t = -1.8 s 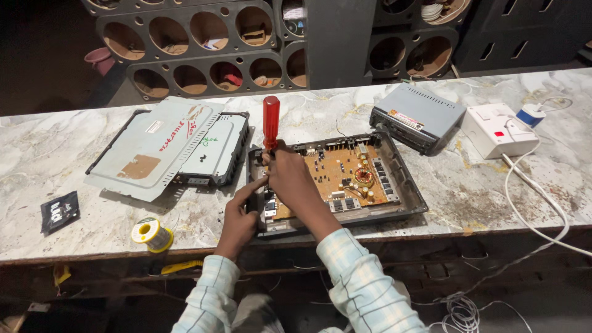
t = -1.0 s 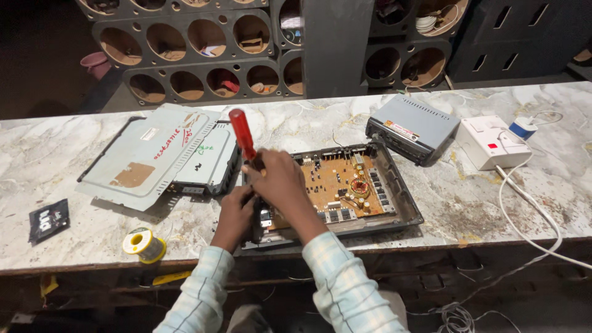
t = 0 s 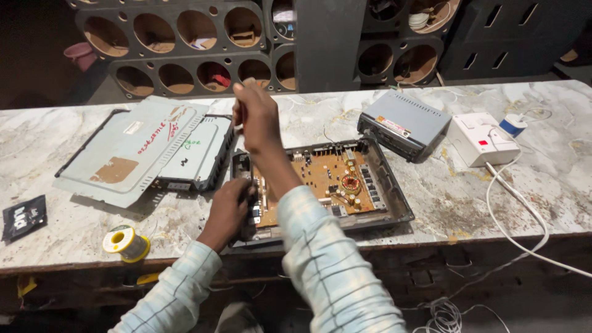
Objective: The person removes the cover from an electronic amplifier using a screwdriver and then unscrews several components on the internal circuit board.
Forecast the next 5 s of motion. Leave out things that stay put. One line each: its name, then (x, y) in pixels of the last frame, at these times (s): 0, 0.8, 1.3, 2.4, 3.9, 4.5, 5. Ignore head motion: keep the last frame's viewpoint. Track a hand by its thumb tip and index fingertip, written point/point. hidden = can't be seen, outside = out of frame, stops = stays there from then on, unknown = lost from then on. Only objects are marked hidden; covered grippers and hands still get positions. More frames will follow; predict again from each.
red-handled screwdriver: (237, 122) (233, 120) (231, 119) hidden (253, 142) (249, 151) (275, 145)
left hand: (246, 196)/(251, 183) (258, 191)/(252, 187) (249, 165)/(258, 160) (236, 191)/(242, 187) (243, 190)/(241, 193) (244, 192)/(241, 191) (244, 197)/(248, 194)
right hand: (242, 87)/(246, 108) (261, 91)/(241, 122) (260, 91)/(230, 125) (241, 88)/(233, 112) (247, 171)/(256, 168) (243, 176)/(248, 170) (256, 169)/(256, 170)

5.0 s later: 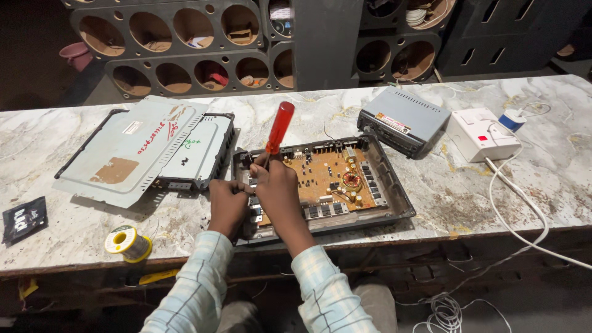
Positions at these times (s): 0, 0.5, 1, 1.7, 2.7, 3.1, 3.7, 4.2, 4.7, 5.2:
red-handled screwdriver: (275, 142) (267, 134) (243, 118) (244, 117) (221, 118) (210, 118) (216, 83) (227, 87) (217, 89) (221, 91)
left hand: (244, 195)/(248, 192) (231, 191)/(222, 190) (223, 208)/(209, 190) (238, 198)/(240, 167) (245, 173)/(243, 164) (246, 175)/(242, 169) (247, 171)/(242, 162) (252, 170)/(244, 166) (251, 170)/(240, 172) (254, 167)/(235, 158)
right hand: (255, 166)/(256, 167) (244, 155)/(246, 154) (240, 150)/(243, 147) (240, 146)/(247, 148) (222, 63)/(220, 86) (200, 72)/(202, 98) (225, 56)/(220, 86) (222, 61)/(221, 77) (222, 62)/(216, 79) (219, 65)/(219, 75)

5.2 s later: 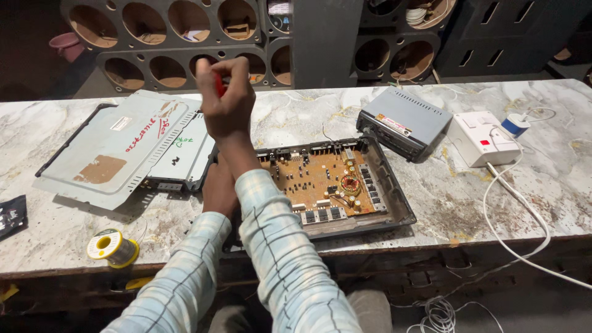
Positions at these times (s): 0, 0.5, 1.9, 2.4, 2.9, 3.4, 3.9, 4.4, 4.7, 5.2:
red-handled screwdriver: (219, 88) (212, 76) (414, 129) (388, 188) (412, 213) (470, 193) (423, 158) (426, 158) (420, 157) (415, 152)
left hand: (252, 168)/(232, 158) (252, 172)/(237, 162) (235, 174)/(237, 169) (235, 178)/(237, 162) (185, 250)/(179, 241) (276, 224)/(269, 202) (363, 226)/(381, 193) (368, 221)/(380, 189) (391, 201)/(387, 192) (383, 208)/(388, 195)
right hand: (218, 60)/(216, 70) (217, 66)/(212, 76) (389, 145)/(386, 148) (371, 189)/(377, 185) (372, 206)/(375, 207) (425, 196)/(430, 194) (405, 179)/(413, 183) (405, 179)/(413, 183) (398, 176)/(412, 176) (447, 86)/(435, 107)

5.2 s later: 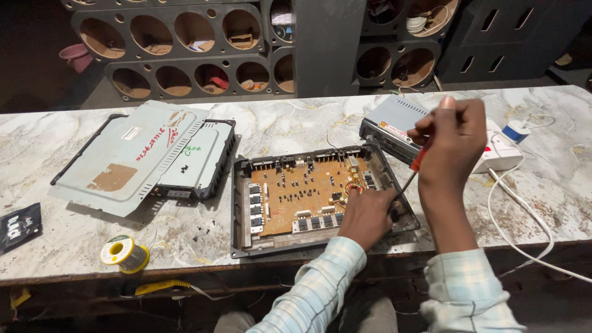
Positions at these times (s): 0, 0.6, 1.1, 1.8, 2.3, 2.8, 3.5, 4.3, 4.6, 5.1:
red-handled screwdriver: (419, 160) (415, 157) (422, 145) (421, 164) (420, 155) (419, 151) (435, 137) (429, 157) (434, 157) (412, 156)
left hand: (387, 215)/(392, 202) (384, 216)/(388, 206) (385, 222)/(389, 206) (393, 213)/(394, 201) (397, 211)/(394, 200) (390, 207)/(392, 198) (398, 220)/(393, 199) (391, 217)/(392, 205) (395, 224)/(392, 203) (390, 218)/(389, 200)
right hand: (449, 97)/(438, 116) (444, 100)/(428, 123) (464, 105)/(430, 126) (467, 104)/(434, 140) (461, 99)/(431, 126) (470, 98)/(430, 122) (487, 97)/(450, 122) (408, 168)/(427, 164) (412, 180)/(429, 168) (398, 186)/(404, 177)

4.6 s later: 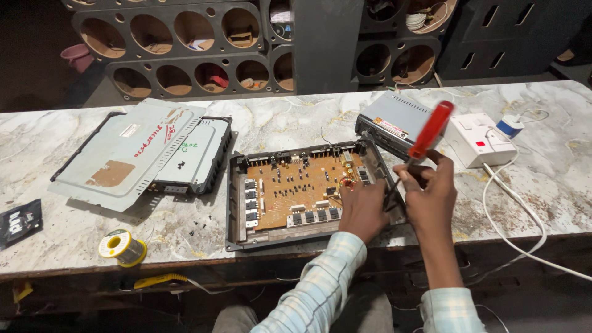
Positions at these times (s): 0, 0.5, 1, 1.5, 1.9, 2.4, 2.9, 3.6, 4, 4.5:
red-handled screwdriver: (420, 148) (399, 147) (433, 115) (392, 125) (393, 126) (401, 134) (394, 134) (393, 128) (377, 123) (384, 134)
left hand: (385, 214)/(382, 194) (380, 210)/(379, 191) (347, 187)/(350, 163) (362, 191)/(364, 179) (363, 189)/(365, 179) (355, 183)/(357, 169) (368, 181)/(363, 172) (365, 188)/(370, 171) (367, 181)/(366, 172) (367, 181)/(368, 174)
right hand: (399, 170)/(415, 159) (386, 177)/(391, 168) (397, 141)/(401, 140) (377, 156)/(384, 149) (379, 156)/(385, 147) (381, 157)/(389, 159) (376, 154)/(387, 158) (407, 84)/(404, 95) (391, 69)/(386, 96) (399, 77)/(394, 105)

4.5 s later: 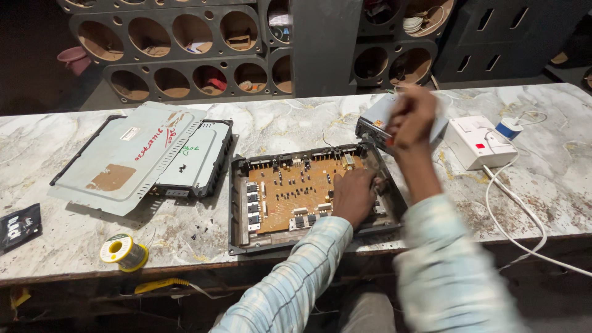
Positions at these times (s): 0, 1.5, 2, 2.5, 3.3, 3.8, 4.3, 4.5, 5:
red-handled screwdriver: (391, 139) (391, 131) (391, 125) (399, 121) (405, 127) (393, 128) (424, 158) (444, 222) (479, 279)
left hand: (372, 185)/(374, 179) (370, 194)/(371, 181) (373, 195)/(370, 181) (372, 193)/(365, 183) (365, 187)/(371, 179) (364, 190)/(373, 175) (367, 188)/(381, 175) (368, 188)/(380, 176) (382, 173)/(380, 175)
right hand: (406, 83)/(401, 110) (437, 73)/(398, 102) (420, 81)/(408, 95) (432, 83)/(409, 95) (439, 87)/(430, 96) (436, 73)/(408, 92) (508, 101)/(458, 127) (558, 197)/(492, 212) outside/(547, 273)

